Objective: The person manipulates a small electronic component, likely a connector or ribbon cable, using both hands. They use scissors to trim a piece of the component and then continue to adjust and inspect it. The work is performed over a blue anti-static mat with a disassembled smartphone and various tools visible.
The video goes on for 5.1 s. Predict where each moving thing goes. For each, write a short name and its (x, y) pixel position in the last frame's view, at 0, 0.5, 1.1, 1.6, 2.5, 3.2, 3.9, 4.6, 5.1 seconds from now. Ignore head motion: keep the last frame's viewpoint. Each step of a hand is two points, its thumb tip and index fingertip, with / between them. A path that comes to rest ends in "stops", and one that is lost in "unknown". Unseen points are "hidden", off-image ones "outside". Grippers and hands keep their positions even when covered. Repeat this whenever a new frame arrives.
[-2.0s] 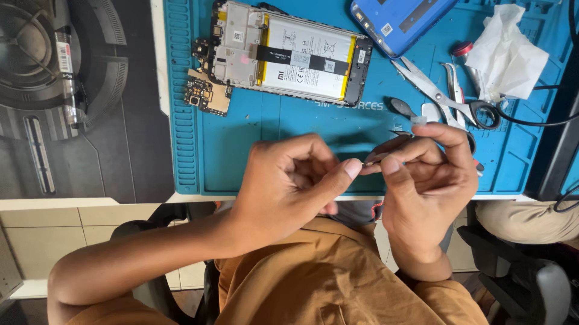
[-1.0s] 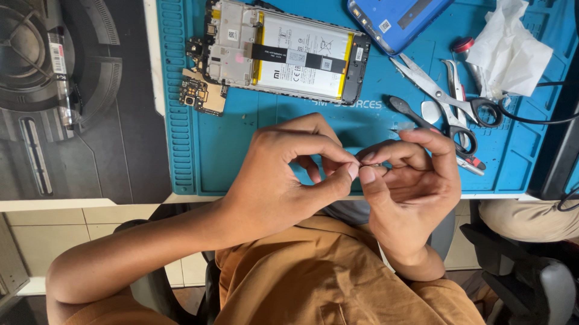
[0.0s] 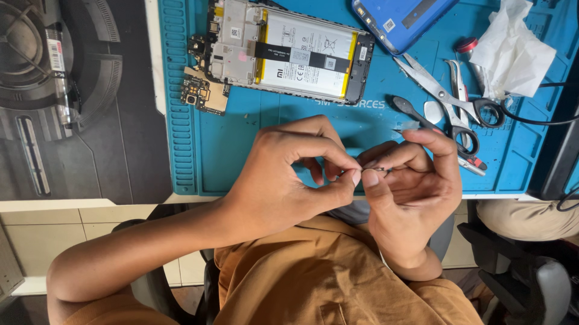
small piece of clear tape: (411, 126) (412, 128) (416, 127) (418, 128) (412, 130) (422, 124) (422, 122) (409, 118) (403, 114)
right hand: (367, 169)/(407, 140) (370, 170)/(407, 143) (369, 171)/(411, 140) (369, 171)/(412, 142) (370, 171)/(409, 140) (382, 165)/(418, 139) (370, 169)/(420, 135) (368, 170)/(409, 132) (370, 167)/(403, 127)

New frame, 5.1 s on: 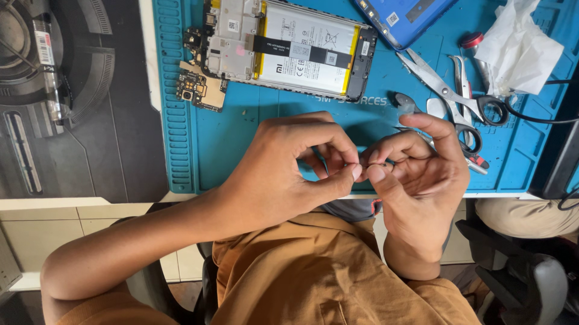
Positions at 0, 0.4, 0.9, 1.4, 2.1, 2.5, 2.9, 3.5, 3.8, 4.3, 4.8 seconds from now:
small black and gold flex cable: (367, 165) (367, 163) (365, 167) (364, 175) (358, 182) stops
small piece of clear tape: (405, 110) (408, 108) (396, 104) (393, 106) (395, 118) (394, 119) (392, 120) stops
left hand: (356, 174)/(351, 165) (354, 174)/(352, 166) (359, 182)/(357, 168) (356, 183)/(353, 166) (350, 187)/(346, 178) stops
right hand: (371, 165)/(406, 123) (370, 164)/(408, 121) (373, 165)/(395, 120) (373, 171)/(391, 124) (368, 178)/(392, 133) (366, 180)/(391, 135) stops

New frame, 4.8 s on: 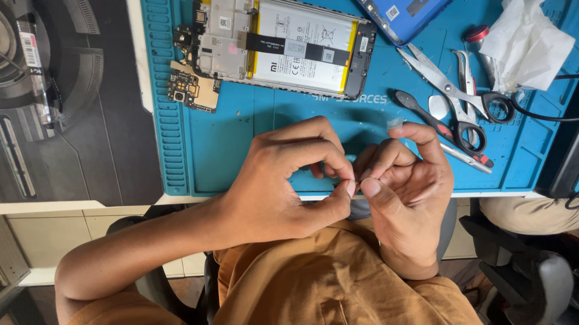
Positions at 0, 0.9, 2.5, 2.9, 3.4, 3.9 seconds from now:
small piece of clear tape: (394, 123) (395, 124) (409, 141) (405, 138) (401, 135) (403, 132)
left hand: (349, 187)/(343, 180) (345, 185)/(342, 178) (352, 177)/(347, 169) (351, 174)/(349, 167) (352, 176)/(349, 169) (354, 182)/(361, 159)
right hand: (365, 181)/(391, 137) (364, 180)/(391, 138) (370, 177)/(401, 153) (366, 181)/(400, 151) (363, 172)/(404, 144) (368, 173)/(405, 143)

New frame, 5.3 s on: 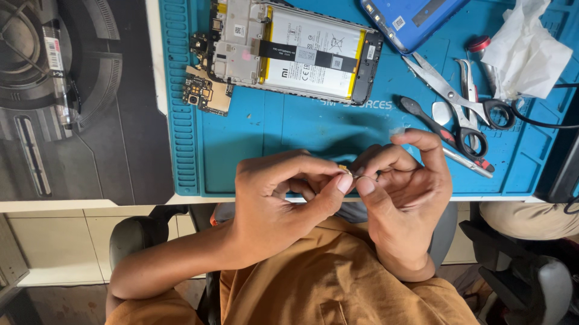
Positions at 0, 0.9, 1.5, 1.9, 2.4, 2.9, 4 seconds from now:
small piece of clear tape: (396, 132) (389, 135) (391, 136) (391, 136) (388, 138) (396, 157) (362, 158)
left hand: (343, 181)/(342, 171) (345, 187)/(341, 175) (345, 186)/(342, 176) (346, 185)/(342, 176) (346, 186)/(340, 178) (344, 186)/(341, 181) (346, 188)/(348, 191)
right hand: (360, 177)/(395, 143) (356, 180)/(389, 146) (353, 183)/(391, 145) (354, 181)/(390, 145) (361, 181)/(390, 146) (403, 162)/(396, 162) (380, 189)/(370, 157)

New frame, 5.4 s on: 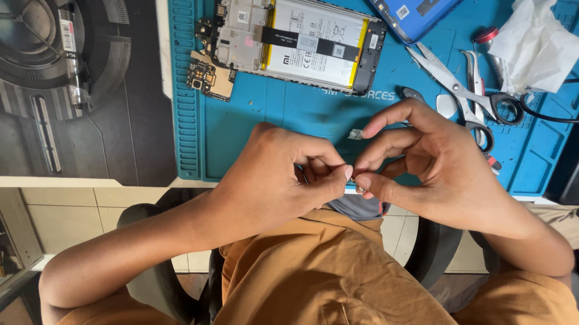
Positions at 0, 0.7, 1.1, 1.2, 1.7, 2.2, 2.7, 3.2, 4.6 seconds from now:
small black and gold flex cable: (353, 180) (352, 178) (353, 178) (353, 179) (355, 177) (357, 174) (357, 172) (359, 172) (365, 175)
small piece of clear tape: (356, 135) (355, 130) (357, 128) (357, 129) (359, 126) (365, 121) (365, 118) (364, 114) (374, 105)
left hand: (349, 174)/(342, 177) (351, 175)/(346, 176) (352, 175)/(345, 176) (351, 175)/(344, 176) (353, 174)/(344, 177) (352, 181)/(346, 176) (354, 182)/(344, 177) (354, 182)/(346, 178) (356, 180)/(354, 178)
right hand: (366, 181)/(367, 134) (364, 182)/(366, 130) (366, 180)/(367, 129) (366, 180)/(366, 129) (367, 178)/(369, 127) (369, 173)/(375, 124) (370, 173)/(375, 120) (371, 173)/(374, 117) (378, 180)/(381, 110)

